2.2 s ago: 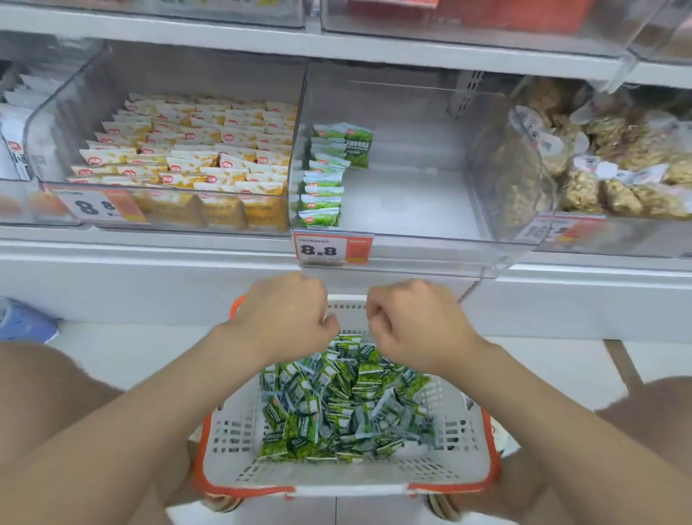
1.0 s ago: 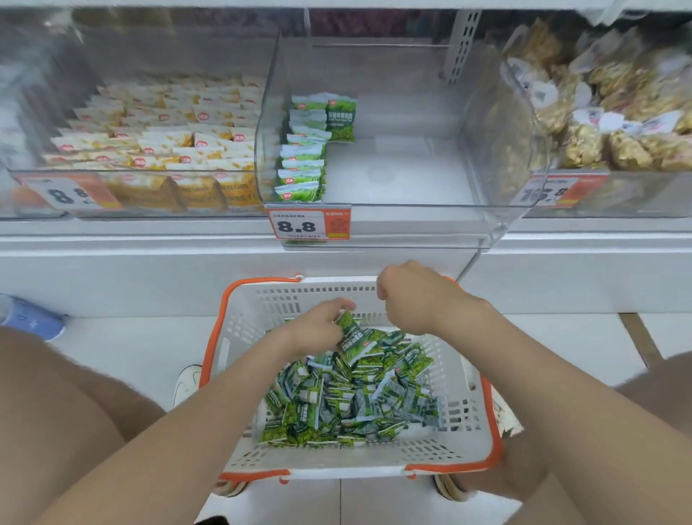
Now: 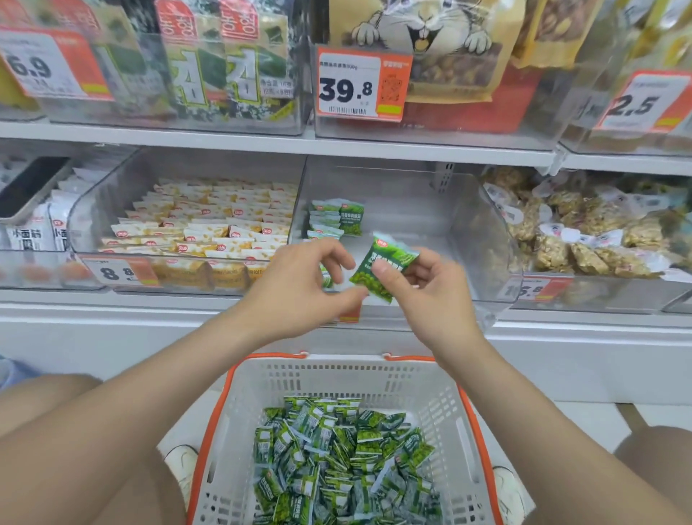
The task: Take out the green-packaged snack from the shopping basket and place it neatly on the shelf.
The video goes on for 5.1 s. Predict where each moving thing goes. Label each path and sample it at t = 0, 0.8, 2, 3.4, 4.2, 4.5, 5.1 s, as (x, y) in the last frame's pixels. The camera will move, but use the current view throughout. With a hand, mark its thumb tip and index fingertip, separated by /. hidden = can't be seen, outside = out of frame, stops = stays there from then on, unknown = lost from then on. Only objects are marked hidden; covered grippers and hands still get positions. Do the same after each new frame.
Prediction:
small green snack packet: (383, 267) (354, 223) (351, 225) (351, 225) (351, 225) hidden hidden
small green snack packet: hidden hidden hidden (376, 312) (371, 239) (355, 229) (350, 231)
left hand: (363, 287)/(351, 268) (290, 270)/(297, 269) (285, 473)/(308, 443) (342, 308)/(358, 323) (314, 255)/(304, 214) (309, 260)/(298, 249) (313, 255)/(313, 244)
right hand: (377, 267)/(380, 258) (344, 221)/(370, 210) (384, 437)/(377, 445) (378, 315)/(391, 328) (367, 242)/(385, 236) (349, 228)/(370, 208) (363, 245)/(349, 236)

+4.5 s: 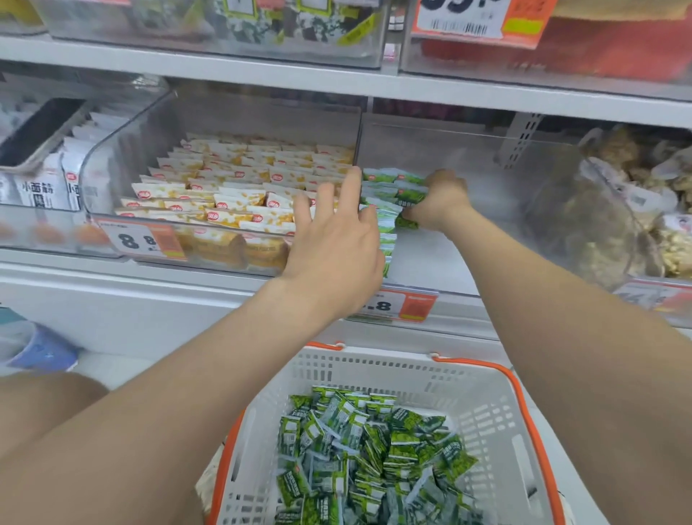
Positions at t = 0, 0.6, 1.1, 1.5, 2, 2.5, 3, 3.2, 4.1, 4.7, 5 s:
small green snack packet: hidden hidden hidden hidden (362, 446) (429, 381) (457, 223) (428, 218) (408, 215) stops
left hand: (369, 242)/(354, 226) (384, 236)/(385, 222) (342, 426)/(352, 430) (278, 476)/(301, 465) (354, 424)/(352, 428) (426, 411)/(423, 355) (374, 236)/(375, 203) (357, 237)/(359, 199) (365, 241)/(367, 222) (341, 462)/(345, 466) (309, 514)/(341, 494)
right hand: (406, 205)/(433, 182) (440, 227)/(422, 214) (434, 466)/(421, 461) (408, 450)/(411, 467) (408, 427)/(411, 430) (431, 392)/(439, 369) (460, 227)/(480, 205) (426, 221)/(454, 212) (431, 225)/(433, 220) (447, 486)/(445, 486) (430, 480)/(427, 486)

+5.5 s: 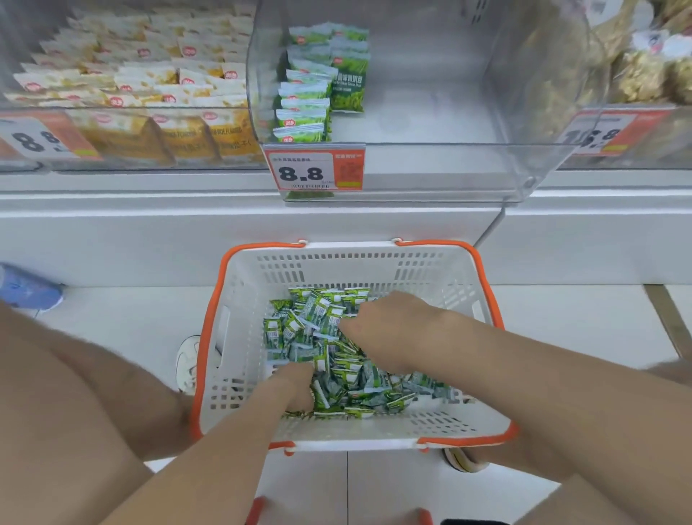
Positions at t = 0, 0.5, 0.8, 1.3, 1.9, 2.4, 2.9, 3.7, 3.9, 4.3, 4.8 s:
small green snack packet: hidden (362, 259) (352, 225) (378, 69) (351, 92) (349, 92) (349, 92) (349, 92) (349, 92) (349, 92) hidden
small green snack packet: hidden hidden hidden hidden hidden hidden hidden hidden (362, 303) (346, 217) (378, 76)
left hand: (305, 403)/(304, 393) (380, 289)/(354, 276) (377, 276)/(346, 230) (296, 93)/(282, 65) (281, 112)/(286, 105) (301, 119)/(288, 108) (332, 334)/(327, 338) (348, 352)/(342, 354) (354, 289)/(353, 288) (343, 197)/(372, 210) (352, 110)/(349, 70)
right hand: (381, 330)/(365, 332) (369, 264)/(376, 252) (352, 237)/(357, 220) (377, 77)/(402, 82) (338, 91)/(380, 82) (374, 42)/(361, 64) (404, 323)/(402, 329) (393, 293)/(388, 295) (383, 317)/(378, 265) (343, 239)/(343, 200) (381, 59)/(386, 63)

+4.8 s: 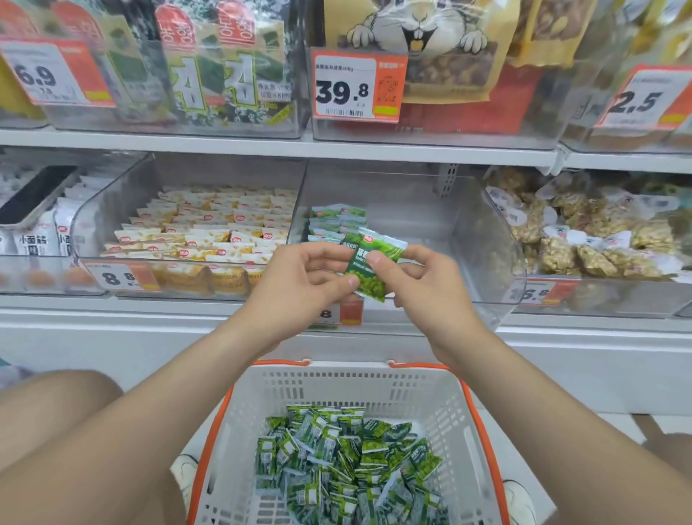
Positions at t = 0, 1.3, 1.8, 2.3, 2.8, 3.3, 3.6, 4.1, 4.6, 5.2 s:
small green snack packet: (372, 263) (353, 251) (353, 255) (353, 255) (353, 255) (353, 255) (353, 255) (353, 255) hidden hidden
small green snack packet: hidden hidden hidden hidden hidden (372, 411) (371, 337) (370, 287) (358, 259) (350, 257)
left hand: (355, 282)/(353, 258) (294, 271)/(298, 252) (339, 322)/(320, 318) (326, 464)/(321, 466) (321, 486)/(332, 490) (362, 388)/(363, 392) (358, 317)/(376, 340) (368, 306)/(357, 322) (311, 273)/(298, 240) (309, 266)/(302, 245)
right hand: (374, 256)/(377, 254) (339, 265)/(370, 237) (379, 273)/(368, 266) (391, 427)/(386, 432) (387, 425)/(384, 429) (406, 429)/(365, 385) (368, 342)/(369, 330) (368, 280)/(370, 290) (358, 260)/(371, 254) (340, 256)/(372, 247)

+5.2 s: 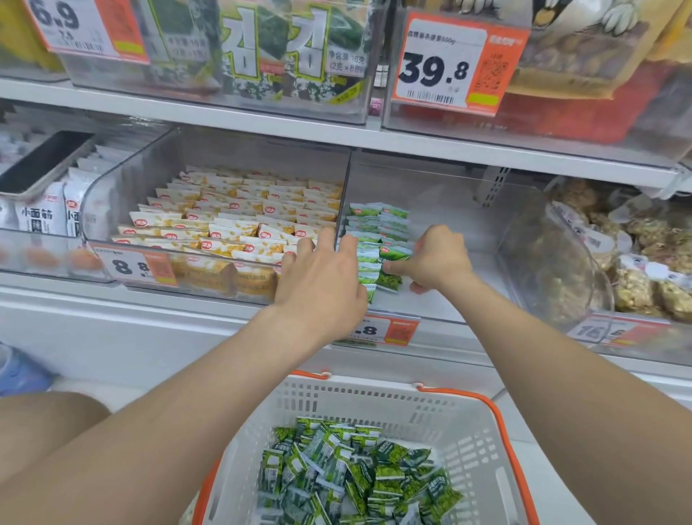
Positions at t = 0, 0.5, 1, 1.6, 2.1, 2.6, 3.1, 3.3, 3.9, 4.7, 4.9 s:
small green snack packet: hidden hidden hidden hidden (413, 405) (431, 312) (401, 273) (393, 270) stops
left hand: (354, 277)/(346, 251) (371, 281)/(353, 289) (345, 475)/(342, 479) (345, 500)/(342, 508) (391, 395)/(402, 415) (429, 341)/(421, 334) (348, 284)/(351, 251) (350, 285)/(353, 255) (385, 314)/(389, 308) outside/(352, 503) outside/(349, 500)
right hand: (382, 265)/(417, 258) (457, 264)/(427, 253) (447, 500)/(442, 502) (427, 467)/(421, 471) (420, 435)/(415, 396) (429, 315)/(429, 307) (396, 277)/(420, 276) (385, 272)/(407, 260) (435, 265)/(437, 285) (445, 488)/(449, 496) (442, 488)/(451, 501)

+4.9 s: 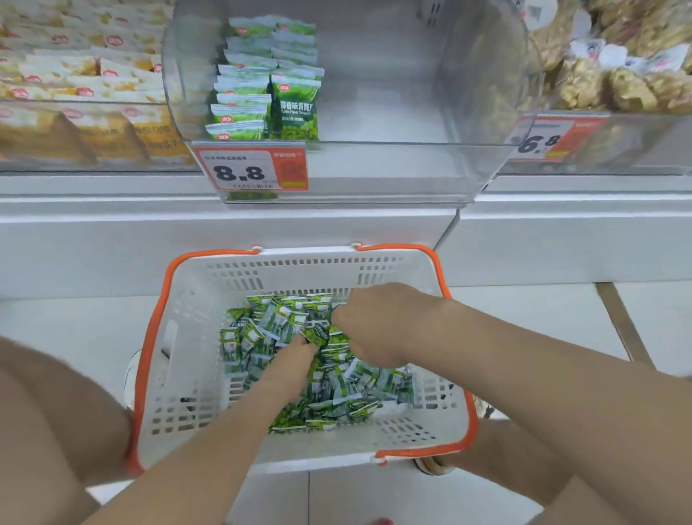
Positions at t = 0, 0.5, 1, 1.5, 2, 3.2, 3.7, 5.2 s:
small green snack packet: hidden hidden (330, 202) (310, 90) (294, 114) (288, 117) stops
left hand: (292, 374)/(307, 354) (312, 331)/(312, 333) (306, 202)/(335, 213) (290, 129)/(263, 110) (210, 99)/(212, 68) (254, 308)/(255, 311) (285, 332)/(267, 329) (225, 96)/(220, 91)
right hand: (361, 324)/(364, 332) (354, 297)/(353, 300) (318, 219)/(331, 200) (304, 94)/(311, 101) (287, 127)/(310, 100) (337, 311)/(344, 313) (332, 301)/(333, 307) (301, 74)/(307, 60)

